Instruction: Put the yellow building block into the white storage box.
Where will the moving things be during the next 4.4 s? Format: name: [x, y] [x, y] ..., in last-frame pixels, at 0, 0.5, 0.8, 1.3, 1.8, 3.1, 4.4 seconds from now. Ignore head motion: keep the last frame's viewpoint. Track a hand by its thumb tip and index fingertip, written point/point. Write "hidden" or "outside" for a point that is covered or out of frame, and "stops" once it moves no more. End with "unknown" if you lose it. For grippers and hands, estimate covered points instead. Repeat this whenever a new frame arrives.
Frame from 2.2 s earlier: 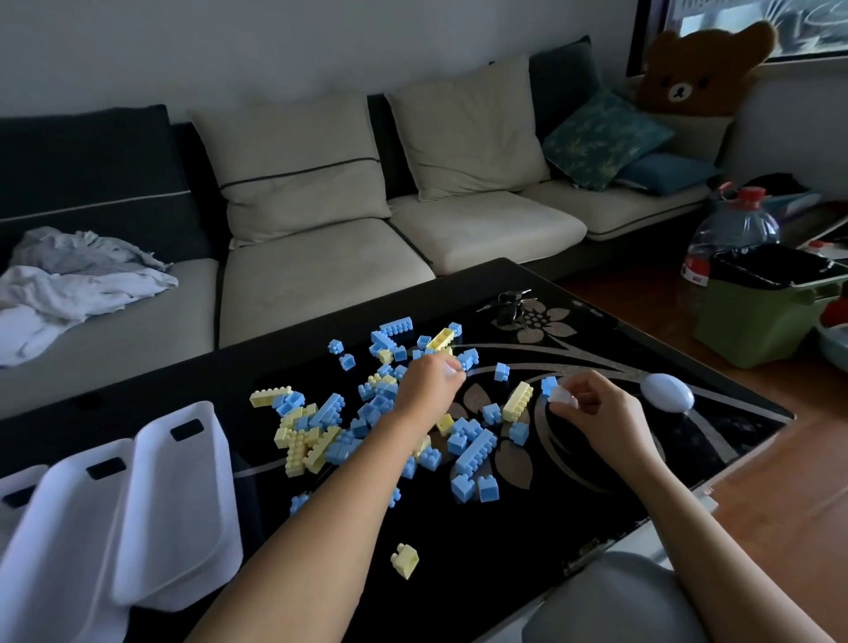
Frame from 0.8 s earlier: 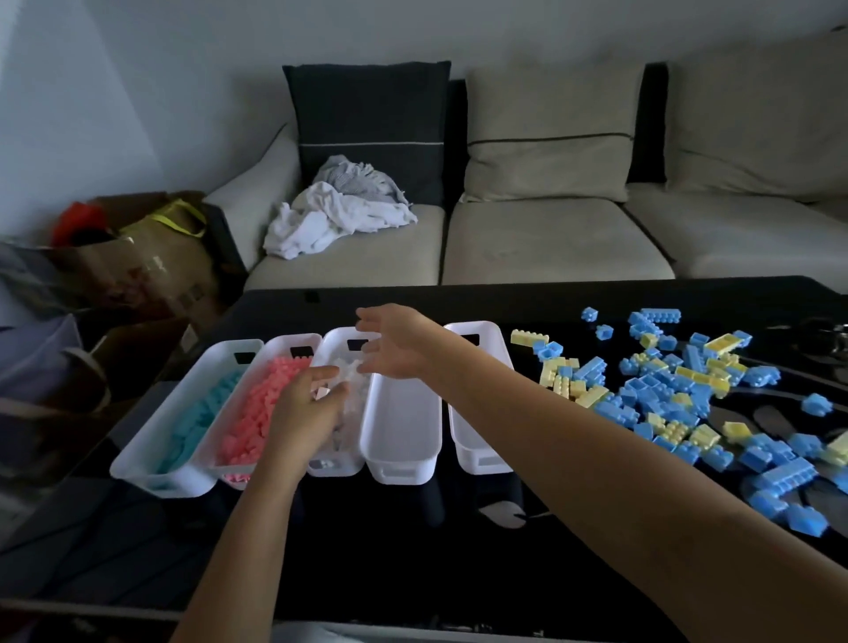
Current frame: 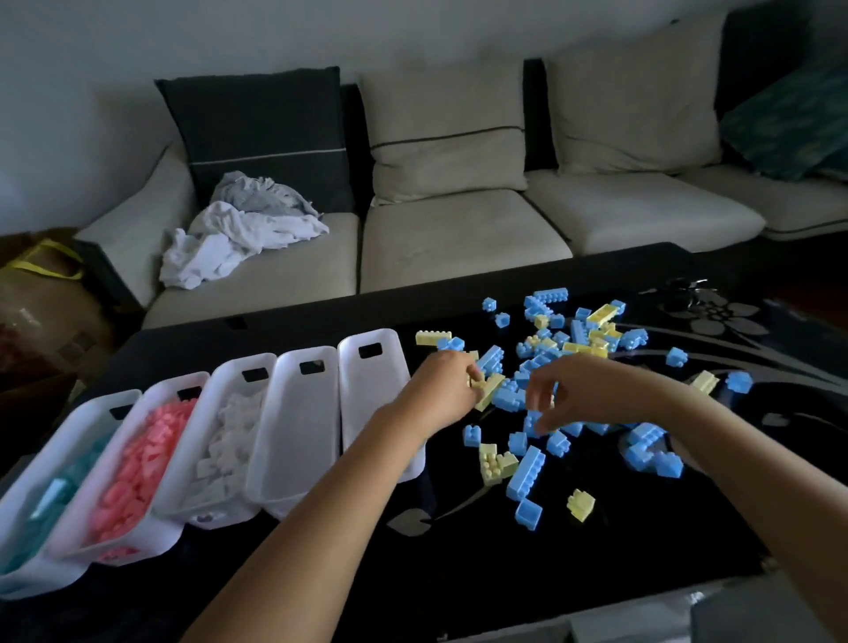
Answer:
bunch of yellow blocks: [485, 388] [491, 380] [490, 384] [459, 337] [360, 349] [319, 442] [319, 442]
small yellow block: [580, 504] [564, 489] [559, 474] [524, 460] [492, 448] hidden hidden
bunch of yellow blocks: [496, 463] [496, 463] [496, 463] [496, 463] [496, 463] [496, 463] [530, 439]
small yellow blocks: hidden hidden hidden hidden [452, 371] [452, 371] [473, 364]
left hand: [480, 386]/[482, 378] [498, 401]/[483, 366] [496, 404]/[482, 376] [458, 324]/[477, 338] [364, 329]/[393, 336] [319, 388]/[317, 391] [469, 376]/[470, 361]
right hand: [531, 432]/[526, 413] [559, 496]/[557, 469] [546, 481]/[552, 461] [504, 424]/[506, 428] [481, 474]/[468, 445] [384, 346]/[372, 352] [527, 448]/[501, 436]

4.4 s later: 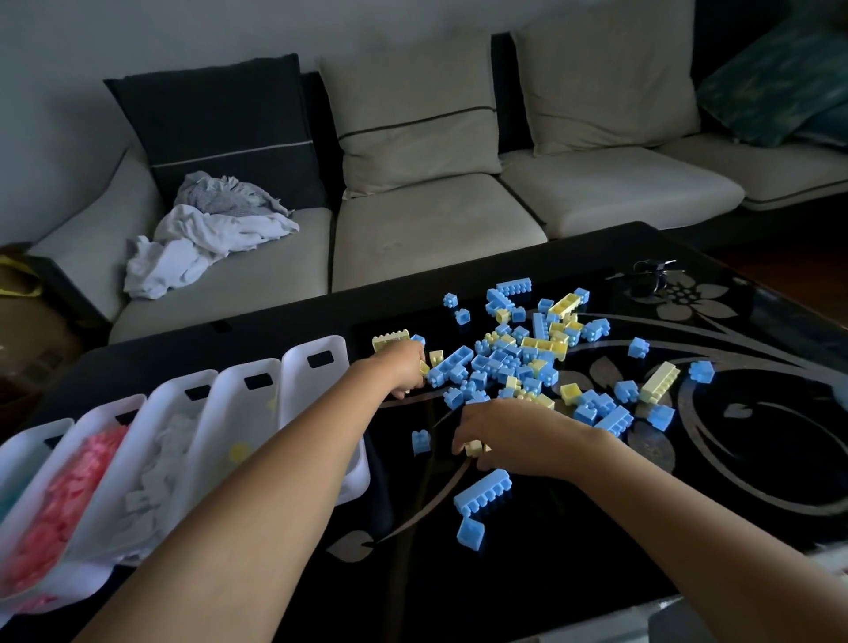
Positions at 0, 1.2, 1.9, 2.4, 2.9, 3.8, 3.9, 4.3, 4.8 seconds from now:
bunch of yellow blocks: [474, 448] [427, 381] [254, 427] hidden hidden hidden hidden hidden hidden
small yellow blocks: [424, 367] [286, 374] hidden hidden hidden hidden hidden hidden hidden
long yellow block: [390, 339] [390, 339] [390, 339] [390, 339] [399, 355] hidden hidden hidden [473, 332]
bunch of yellow blocks: hidden hidden hidden [430, 369] [474, 359] [571, 335] [573, 337] [572, 342] [561, 344]
left hand: [420, 381]/[423, 363] [289, 342]/[293, 383] [234, 422]/[232, 437] [377, 321]/[388, 311] [413, 369]/[402, 350] [503, 340]/[503, 343] [509, 344]/[506, 344] [505, 364]/[512, 348] [490, 338]/[489, 322]
right hand: [473, 457]/[447, 445] [409, 363]/[393, 374] [277, 363]/[269, 354] [427, 380]/[413, 354] [479, 304]/[473, 305] [571, 306]/[565, 334] [570, 307]/[566, 337] [573, 311]/[565, 339] [555, 315]/[541, 336]

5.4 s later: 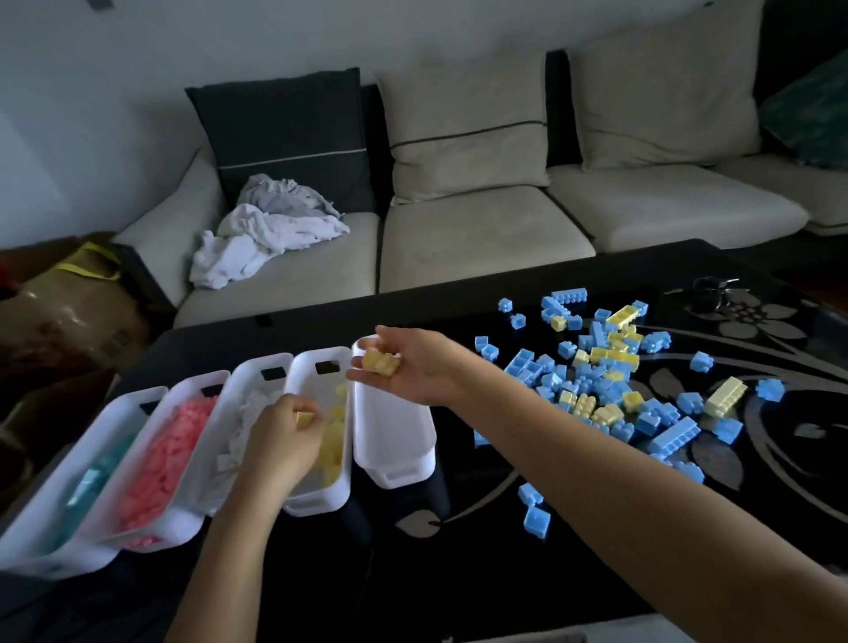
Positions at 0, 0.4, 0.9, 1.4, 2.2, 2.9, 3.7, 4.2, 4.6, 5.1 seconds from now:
bunch of yellow blocks: [380, 361] [327, 397] hidden hidden hidden hidden hidden hidden hidden hidden
bunch of yellow blocks: [578, 403] [578, 403] [578, 403] [584, 403] [552, 405] [515, 364] [461, 365] [303, 421] hidden hidden
bunch of yellow blocks: [608, 415] [608, 415] [608, 415] [608, 415] [580, 412] [578, 415] [581, 372] [371, 376] [318, 402] hidden
left hand: [321, 410]/[324, 408] [308, 416]/[316, 409] [493, 415]/[507, 402] [593, 401]/[590, 386] [551, 403]/[559, 387] [519, 355]/[538, 347] [475, 338]/[488, 333] [307, 414]/[319, 401] [290, 419]/[300, 403] [432, 383]/[448, 376]
right hand: [372, 335]/[354, 348] [334, 347]/[325, 351] [579, 359]/[576, 366] [631, 426]/[601, 398] [578, 423]/[566, 402] [574, 415]/[553, 389] [571, 350]/[544, 350] [335, 364]/[332, 368] unknown

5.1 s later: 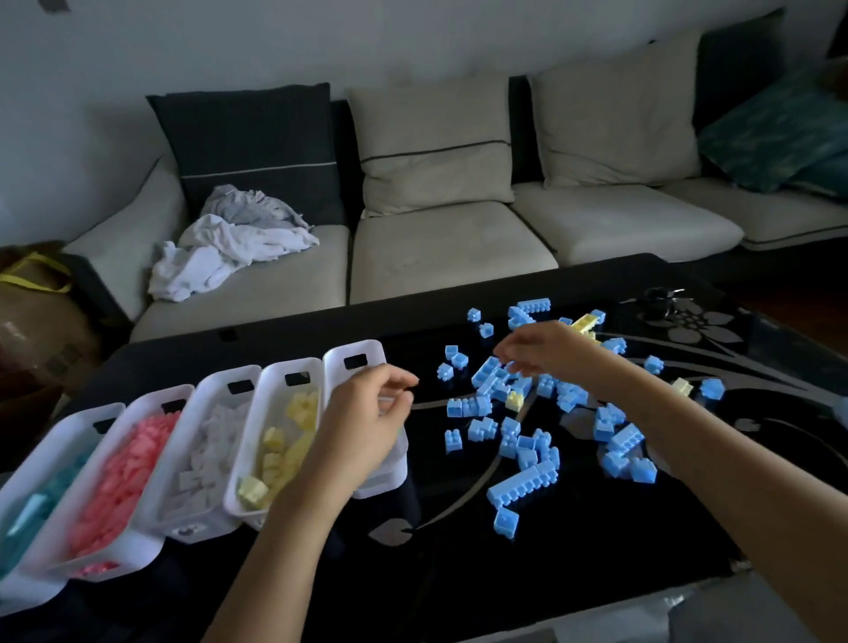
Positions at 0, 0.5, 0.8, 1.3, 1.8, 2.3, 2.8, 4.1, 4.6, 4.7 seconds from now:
bunch of yellow blocks: [514, 400] [520, 400] [512, 401] [517, 374] [521, 351] [525, 331] [531, 332] [293, 424] hidden hidden
bunch of yellow blocks: [573, 370] [576, 373] [586, 384] [594, 375] [602, 367] [666, 343] [625, 389] [292, 407] hidden hidden
left hand: [406, 389]/[421, 382] [514, 401]/[517, 390] [505, 395]/[507, 386] [533, 347]/[541, 353] [552, 364]/[551, 361] [525, 323]/[515, 319] [526, 334]/[530, 335] [296, 433]/[289, 421] [402, 354]/[382, 375] [452, 350]/[430, 370]
right hand: [503, 356]/[497, 359] [602, 390]/[572, 374] [578, 392]/[569, 382] [607, 351]/[604, 341] [594, 375]/[594, 363] [663, 356]/[665, 345] [631, 401]/[630, 400] [296, 377]/[298, 378] [450, 358]/[462, 369] [507, 360]/[521, 367]

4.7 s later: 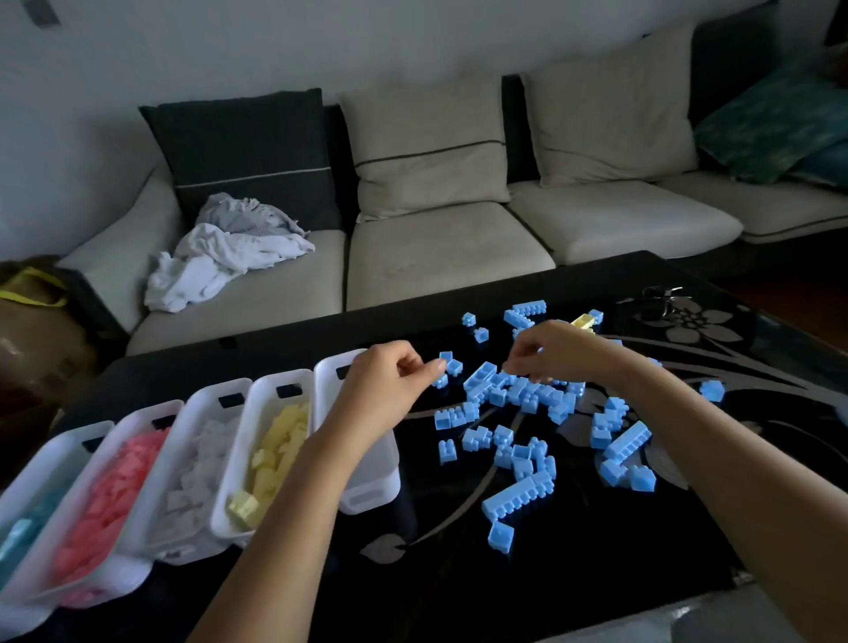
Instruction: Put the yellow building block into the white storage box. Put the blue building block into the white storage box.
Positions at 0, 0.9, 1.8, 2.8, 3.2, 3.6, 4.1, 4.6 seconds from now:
long yellow block: [672, 395] [636, 386] hidden [546, 358] [323, 395] hidden hidden hidden
bunch of yellow blocks: [569, 343] [570, 340] [548, 344] [295, 390] [267, 454] hidden hidden hidden
left hand: [443, 360]/[422, 381] [574, 349]/[572, 330] [558, 332]/[547, 345] [304, 353]/[298, 394] [301, 444]/[268, 467] [286, 463]/[273, 458] [480, 346]/[478, 347] [547, 391]/[517, 360]
right hand: [502, 368]/[517, 375] [635, 400]/[632, 378] [607, 360]/[605, 319] [503, 307]/[499, 317] [295, 365]/[293, 374] [301, 371]/[307, 362] [562, 357]/[564, 327] [578, 346]/[577, 337]

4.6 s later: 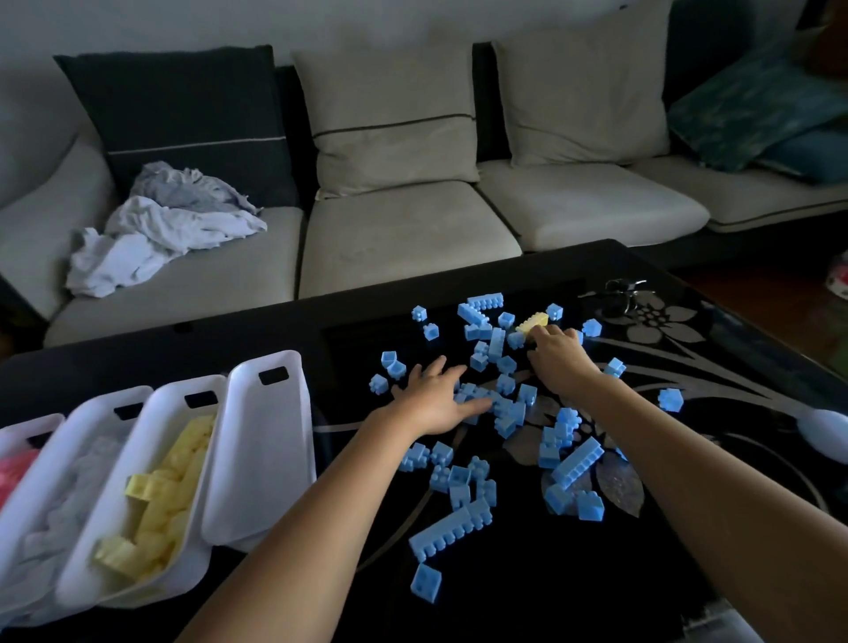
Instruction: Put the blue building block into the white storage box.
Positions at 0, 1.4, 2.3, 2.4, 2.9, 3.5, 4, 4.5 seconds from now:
long yellow block: [533, 322] [346, 375] [149, 470] stops
bunch of blue blocks: [450, 530] [450, 530] [450, 530] [450, 530] [429, 505] [429, 501] [244, 461] [256, 481]
bunch of blue blocks: [464, 480] [464, 480] [464, 480] [464, 480] [474, 500] [490, 459] [390, 408] [278, 423]
left hand: [492, 400]/[464, 362] [217, 474]/[207, 474] [432, 629]/[407, 504] outside/[417, 483] [436, 532]/[403, 460] [417, 525]/[405, 501] [243, 459]/[222, 451] [231, 483]/[256, 431]
right hand: [531, 347]/[530, 336] [327, 374]/[313, 370] [418, 563]/[393, 478] [451, 583]/[415, 477] [446, 525]/[432, 483] [473, 447]/[480, 446] [371, 391]/[360, 395] [270, 425]/[263, 390]

